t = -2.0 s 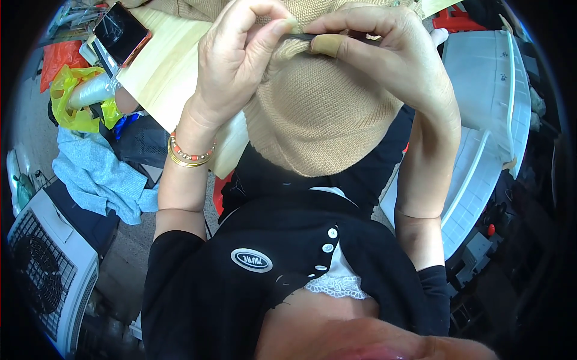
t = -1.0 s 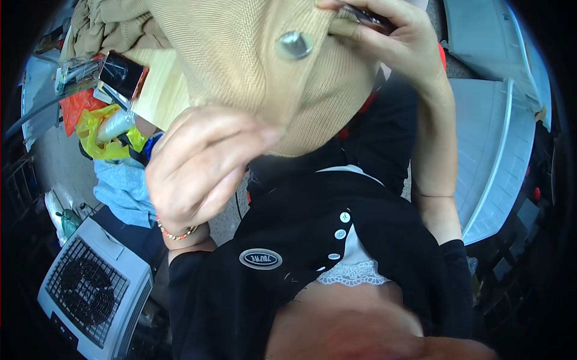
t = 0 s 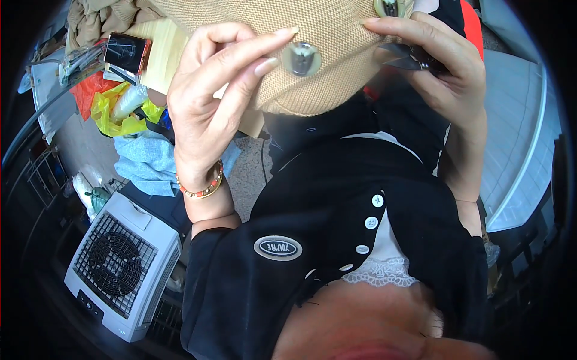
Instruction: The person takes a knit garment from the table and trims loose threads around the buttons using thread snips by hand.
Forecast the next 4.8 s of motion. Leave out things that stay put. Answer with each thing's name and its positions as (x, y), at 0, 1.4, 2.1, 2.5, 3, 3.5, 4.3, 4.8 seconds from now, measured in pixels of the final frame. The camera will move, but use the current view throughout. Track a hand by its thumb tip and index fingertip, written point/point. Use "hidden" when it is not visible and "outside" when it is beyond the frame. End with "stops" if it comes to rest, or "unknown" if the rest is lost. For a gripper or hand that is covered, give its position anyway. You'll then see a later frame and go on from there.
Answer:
beige knit cardigan with buttons: (293, 31) (294, 49) (306, 32) (300, 32) (285, 51) (293, 56) outside outside
black thread snips: (415, 59) (412, 47) (400, 71) (371, 74) (340, 46) (344, 48) (478, 42) (458, 43)
left hand: (270, 66)/(284, 34) (327, 90)/(289, 58) (297, 73)/(291, 63) (276, 50)/(268, 42) (255, 28)/(242, 22) (264, 30)/(249, 20) (331, 7)/outside (358, 7)/outside
right hand: (396, 56)/(368, 21) (375, 60)/(368, 6) (372, 90)/(375, 30) (366, 93)/(365, 40) (359, 62)/(358, 43) (369, 53)/(360, 37) (464, 55)/(469, 17) (447, 51)/(444, 15)

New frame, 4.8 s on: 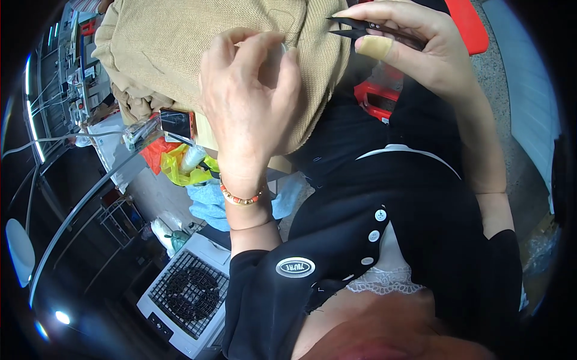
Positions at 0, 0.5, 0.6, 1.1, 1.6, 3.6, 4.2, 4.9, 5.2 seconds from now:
beige knit cardigan with buttons: (221, 31) outside outside (208, 25) (223, 31) (252, 102) (247, 110) (253, 114) (264, 114)
black thread snips: (371, 31) (354, 41) (360, 44) (331, 29) (305, 40) (272, 69) (237, 89) (245, 96) (250, 100)
left hand: (293, 56)/(279, 40) (276, 53)/(268, 52) (276, 58)/(270, 55) (259, 41)/(254, 44) (260, 48)/(254, 51) (221, 107)/(213, 101) (211, 106)/(202, 102) (214, 112)/(205, 103) (254, 113)/(229, 95)
right hand: (364, 48)/(344, 16) (353, 60)/(335, 32) (355, 62)/(338, 34) (338, 39)/(308, 16) (300, 41)/(284, 17) (278, 89)/(247, 59) (251, 88)/(236, 81) (254, 88)/(243, 84) (264, 89)/(247, 90)

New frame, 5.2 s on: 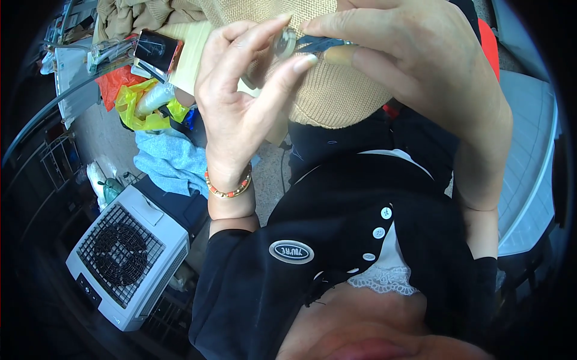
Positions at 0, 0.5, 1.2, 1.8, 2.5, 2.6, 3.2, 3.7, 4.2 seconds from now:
beige knit cardigan with buttons: (316, 67) (311, 24) (297, 32) (301, 27) outside outside outside (327, 2) outside
black thread snips: (335, 43) (362, 46) (337, 51) (327, 55) (480, 45) (477, 53) (459, 60) (429, 72) (433, 70)
left hand: (302, 60)/(287, 23) (315, 66)/(283, 32) (293, 62)/(281, 50) (301, 66)/(284, 55) (289, 6)/outside (335, 2)/outside (351, 12)/outside (317, 46)/(316, 21) (352, 19)/(342, 2)
right hand: (363, 43)/(341, 31) (383, 60)/(358, 34) (371, 54)/(337, 25) (370, 57)/(334, 32) (468, 59)/(475, 21) (460, 64)/(465, 23) (443, 68)/(445, 28) (418, 87)/(416, 41) (416, 85)/(416, 42)

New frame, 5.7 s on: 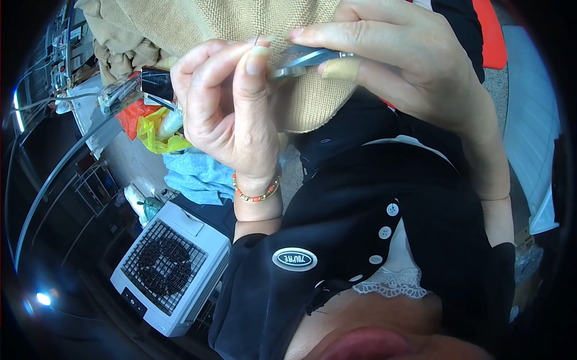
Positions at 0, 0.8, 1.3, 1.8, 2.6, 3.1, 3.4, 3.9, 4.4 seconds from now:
beige knit cardigan with buttons: (252, 22) (259, 27) (257, 31) (254, 16) (251, 25) (249, 30) (251, 24) (259, 13) (255, 21)
black thread snips: (326, 56) (321, 61) (300, 72) (413, 10) (341, 39) (327, 40) (342, 9) (391, 26) (387, 42)
left hand: (250, 50)/(251, 43) (267, 57)/(258, 46) (252, 63)/(247, 52) (253, 91)/(240, 74) (282, 66)/(264, 52) (286, 66)/(270, 55) (311, 68)/(268, 35) (301, 61)/(273, 41) (300, 62)/(260, 53)
right hand: (360, 64)/(318, 25) (357, 67)/(319, 45) (342, 68)/(314, 49) (397, 29)/outside (351, 56)/(322, 6) (339, 54)/(311, 10) (349, 27)/outside (379, 44)/outside (365, 61)/(345, 1)

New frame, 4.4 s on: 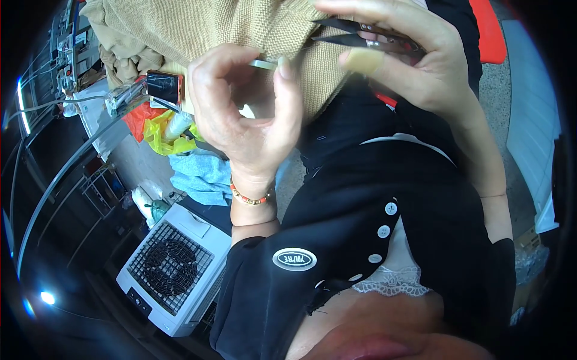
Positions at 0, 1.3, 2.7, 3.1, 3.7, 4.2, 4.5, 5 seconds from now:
beige knit cardigan with buttons: (243, 27) (244, 32) (240, 38) (244, 31) (269, 47) (259, 46) (254, 42) (256, 41)
black thread snips: (365, 36) (362, 42) (335, 34) (330, 31) (327, 23) (318, 48) (325, 51) (322, 64)
left hand: (288, 62)/(249, 56) (291, 70)/(267, 39) (291, 65)/(277, 55) (294, 63)/(286, 40) (268, 68)/(265, 58) (268, 69)/(265, 61) (271, 62)/(267, 56) (278, 61)/(271, 55)
right hand: (346, 56)/(322, 1) (337, 63)/(335, 33) (333, 45)/(324, 33) (341, 29)/(323, 22) (319, 47)/(282, 7) (326, 63)/(287, 23) (338, 63)/(299, 25) (344, 56)/(302, 42)

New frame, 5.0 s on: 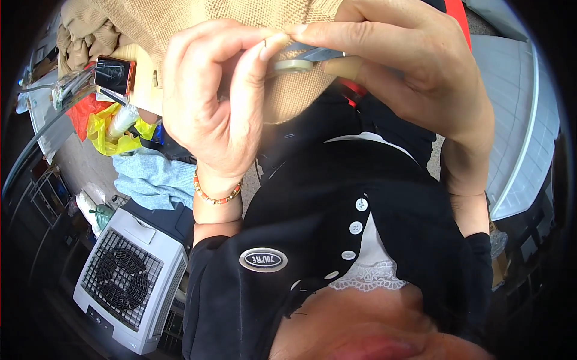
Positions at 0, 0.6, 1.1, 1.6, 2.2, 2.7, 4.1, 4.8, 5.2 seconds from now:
beige knit cardigan with buttons: (248, 16) outside outside (240, 2) (236, 12) (243, 10) (256, 18) (260, 34) (257, 40)
black thread snips: (323, 54) (370, 31) outside (417, 38) (390, 52) (387, 53) (400, 49) (364, 78) (354, 86)
left hand: (268, 44)/(263, 35) (244, 47)/(236, 38) (199, 26)/(190, 7) (123, 67)/(120, 59) (300, 71)/(286, 41) (304, 57)/(294, 52) (307, 69)/(302, 51) (295, 89)/(299, 81) (293, 89)/(294, 80)
right hand: (346, 50)/(309, 26) (379, 46)/(360, 6) outside (379, 47)/(374, 38) (356, 62)/(354, 60) (353, 59)/(354, 47) (376, 63)/(372, 13) (359, 93)/(357, 49) (361, 98)/(357, 62)

